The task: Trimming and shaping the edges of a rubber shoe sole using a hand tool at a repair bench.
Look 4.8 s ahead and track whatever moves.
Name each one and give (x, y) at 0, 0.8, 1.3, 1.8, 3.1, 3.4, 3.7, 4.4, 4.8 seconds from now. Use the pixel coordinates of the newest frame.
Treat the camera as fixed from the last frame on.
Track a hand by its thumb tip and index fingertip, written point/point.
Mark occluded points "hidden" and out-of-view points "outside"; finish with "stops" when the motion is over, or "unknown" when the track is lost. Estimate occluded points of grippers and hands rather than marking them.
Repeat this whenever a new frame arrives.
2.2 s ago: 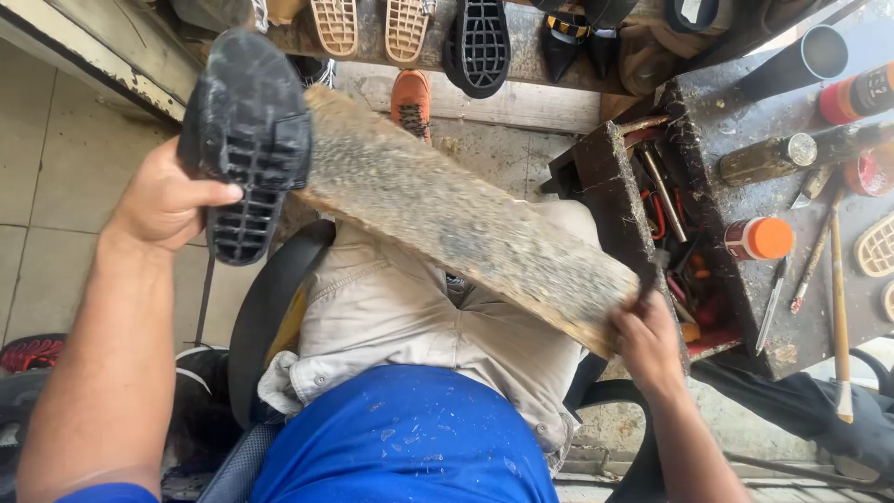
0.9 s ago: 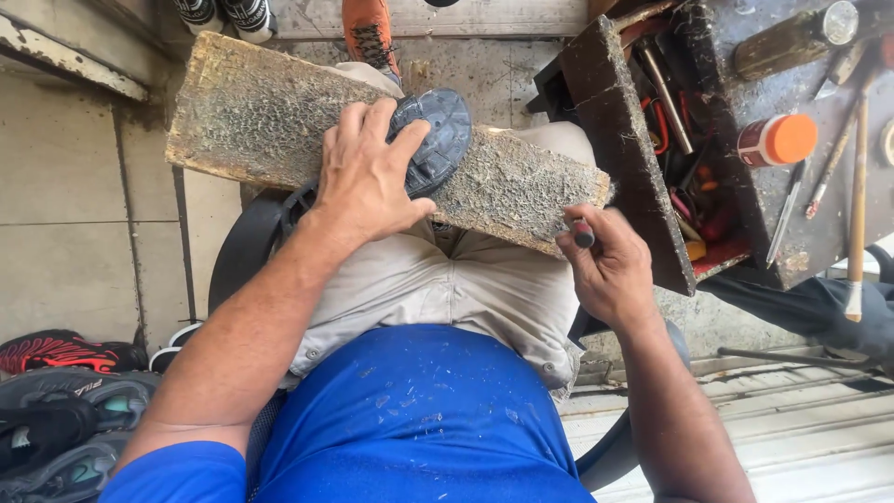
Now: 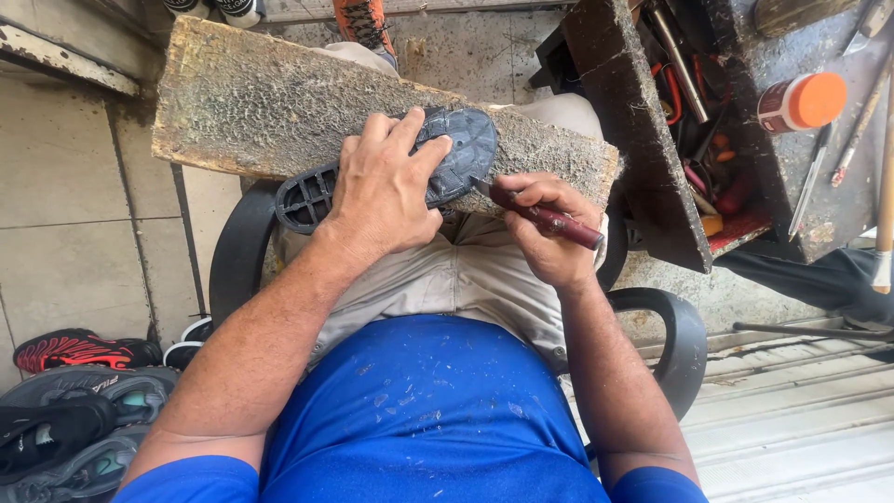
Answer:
knife with dark red handle: (542, 217) (560, 193) (554, 167) (554, 197) (543, 215) (574, 160) (578, 143) (551, 210) (606, 192)
left hand: (427, 212)/(445, 147) (420, 210)/(443, 147) (426, 211)/(444, 147) (425, 214)/(443, 150) (422, 216)/(440, 151) (423, 212)/(441, 145) (426, 219)/(441, 153) (425, 218)/(443, 150) (417, 183)/(447, 167)
right hand: (498, 214)/(517, 206) (518, 180)/(524, 179) (518, 169)/(531, 163) (508, 193)/(515, 199) (494, 217)/(507, 213) (521, 165)/(533, 173) (523, 155)/(539, 157) (502, 209)/(509, 213) (539, 199)/(553, 185)

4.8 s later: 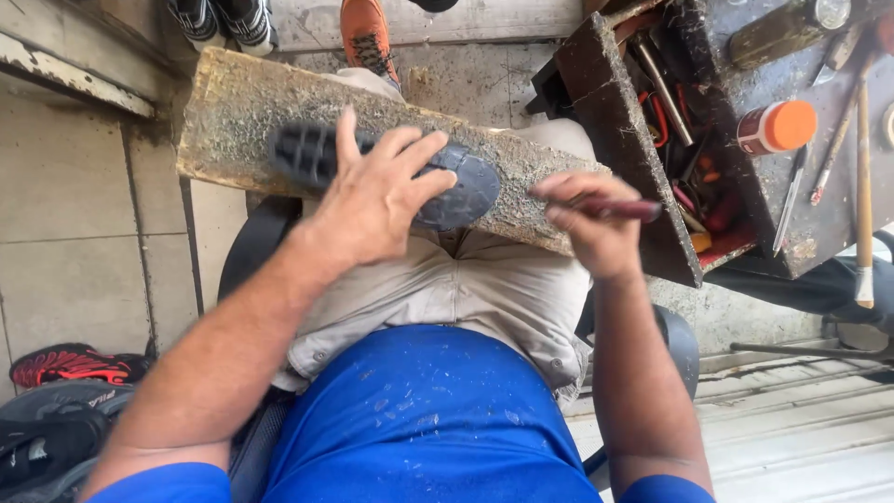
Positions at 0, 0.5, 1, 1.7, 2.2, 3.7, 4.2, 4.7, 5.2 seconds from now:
black rubber shoe sole: (386, 173) (380, 146) (382, 148) (381, 150) (383, 150) (515, 172) stops
knife with dark red handle: (598, 205) (532, 134) (529, 109) (545, 106) (552, 135) (706, 274) (686, 204) hidden hidden
left hand: (421, 198)/(449, 183) (417, 223)/(432, 175) (419, 224)/(435, 179) (420, 227)/(434, 178) (425, 221)/(433, 179) (552, 250)/(574, 192) (569, 243)/(575, 199) (562, 243)/(576, 198) (562, 239)/(571, 197)
right hand: (536, 213)/(548, 200) (496, 146)/(504, 142) (497, 137)/(493, 128) (514, 135)/(514, 130) (517, 147)/(519, 144) (698, 276)/(711, 249) (656, 171)/(633, 176) (649, 178)/(631, 174) (664, 188)/(646, 178)

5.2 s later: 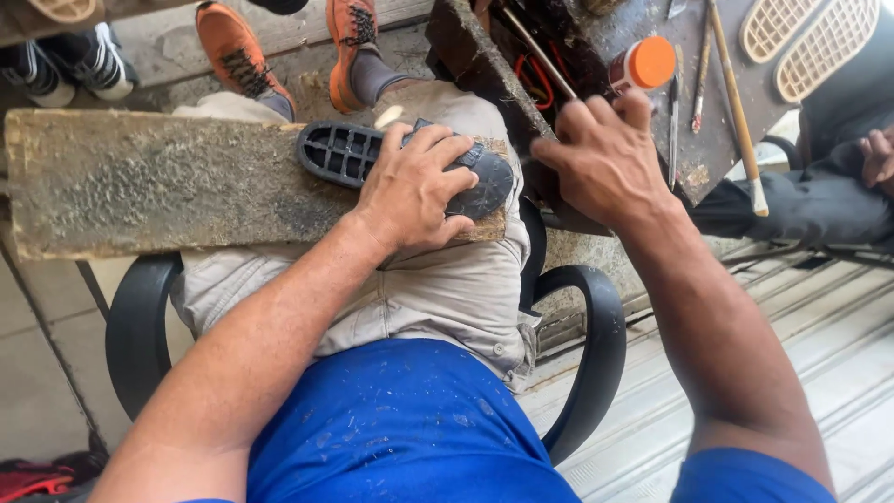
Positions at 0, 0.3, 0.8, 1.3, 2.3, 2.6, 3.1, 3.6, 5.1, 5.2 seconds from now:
black rubber shoe sole: (407, 168) (406, 165) (407, 166) (408, 164) (405, 162) (405, 164) (407, 166) (408, 168) (425, 159) (429, 153)
knife with dark red handle: hidden hidden hidden hidden hidden (560, 213) hidden hidden (577, 234) (566, 225)
left hand: (469, 227)/(467, 184) (471, 227)/(465, 183) (473, 224)/(466, 183) (471, 224)/(468, 180) (471, 221)/(465, 180) (470, 224)/(465, 178) (473, 227)/(466, 184) (474, 225)/(468, 180) (455, 145)/(420, 127) (437, 140)/(417, 112)
right hand: (553, 156)/(535, 149) (557, 166)/(545, 175) (567, 148)/(546, 159) (532, 144)/(517, 136) (533, 208)/(513, 212) (531, 203)/(518, 214) (547, 162)/(529, 173) (549, 226)/(539, 230) (569, 230)/(560, 220) (561, 224)/(552, 213)

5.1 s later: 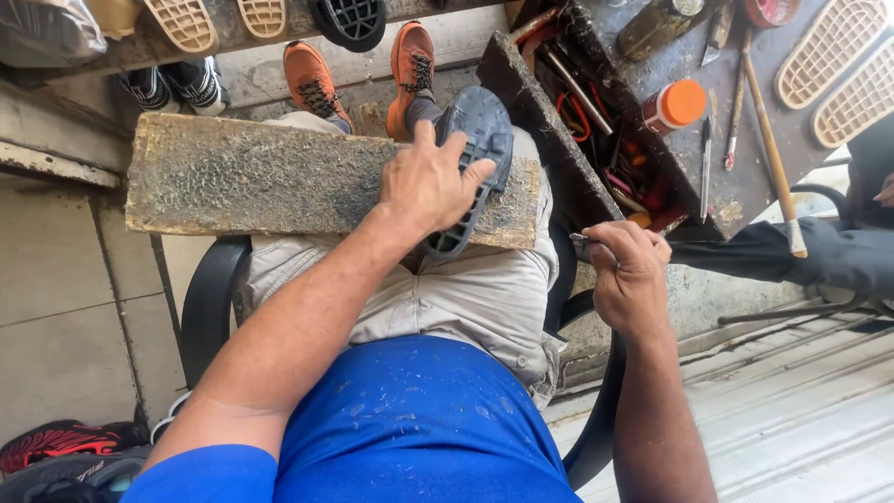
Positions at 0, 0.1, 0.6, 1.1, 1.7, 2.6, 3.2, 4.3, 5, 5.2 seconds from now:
black rubber shoe sole: (462, 170) (467, 167) (463, 167) (461, 166) (462, 165) (462, 166) (413, 139) (410, 143) (406, 138) (413, 173)
knife with dark red handle: (598, 246) (588, 236) hidden hidden hidden hidden (527, 192) (518, 238) (587, 255) (602, 235)
left hand: (489, 158)/(461, 145) (475, 155)/(459, 132) (475, 170)/(479, 155) (470, 168)/(476, 156) (470, 166)/(475, 153) (469, 167)/(476, 155) (450, 238)/(440, 159) (442, 248)/(439, 163) (455, 211)/(484, 155) (495, 212)/(488, 148)
right hand: (591, 242)/(583, 232) (584, 235)/(576, 225) (519, 184)/(512, 202) (487, 219)/(484, 232) (509, 210)/(498, 222) (475, 297)/(474, 298) (492, 184)/(492, 188) (478, 239)/(477, 252) (573, 254)/(574, 245) (588, 232)/(588, 225)

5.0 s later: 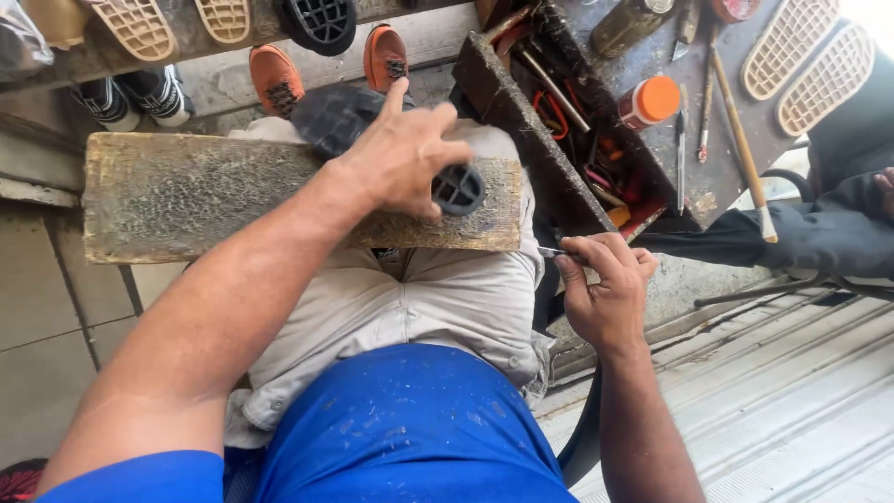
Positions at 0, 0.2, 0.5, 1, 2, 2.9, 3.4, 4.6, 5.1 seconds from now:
black rubber shoe sole: (387, 147) (396, 182) (401, 206) (402, 206) (400, 205) (431, 230) stops
knife with dark red handle: (576, 256) (589, 235) (576, 180) (562, 169) (573, 191) (567, 154) (563, 153) (548, 197) (539, 204)
left hand: (441, 218)/(467, 160) (481, 216)/(470, 153) (474, 224)/(460, 177) (473, 225)/(463, 172) (470, 224)/(461, 173) (480, 219)/(464, 154) (476, 219)/(461, 155) (457, 184)/(463, 155) (456, 186)/(461, 156)
right hand: (561, 256)/(562, 247) (574, 233)/(575, 226) (529, 183)/(531, 188) (522, 163)/(514, 179) (543, 194)/(530, 205) (526, 148)/(520, 163) (525, 160)/(523, 171) (520, 193)/(506, 196) (507, 206)/(489, 210)

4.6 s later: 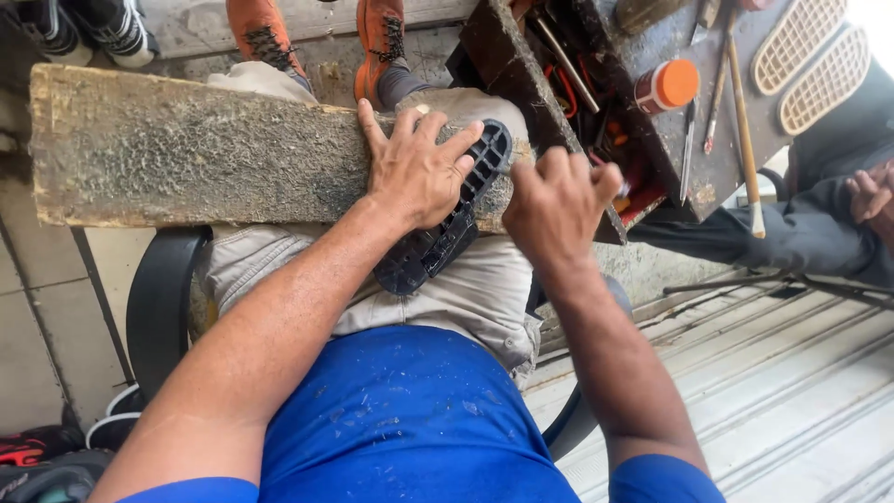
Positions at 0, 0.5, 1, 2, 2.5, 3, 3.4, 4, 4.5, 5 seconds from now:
knife with dark red handle: (570, 182) (560, 189) (567, 171) (568, 224) (534, 231) (571, 197) (575, 176) (539, 230) (568, 191) (571, 158)
left hand: (473, 161)/(480, 130) (471, 163)/(478, 131) (467, 162)/(474, 135) (472, 160)/(482, 129) (469, 164)/(481, 132) (469, 161)/(482, 131) (474, 164)/(484, 131) (470, 164)/(483, 132) (472, 165)/(483, 133) (461, 179)/(481, 132)
right hand: (542, 175)/(525, 177) (527, 188)/(506, 191) (532, 170)/(526, 179) (511, 218)/(507, 208) (490, 220)/(489, 219) (518, 185)/(520, 182) (527, 163)/(532, 160) (498, 211)/(493, 217) (522, 176)/(521, 176) (533, 155)/(528, 138)

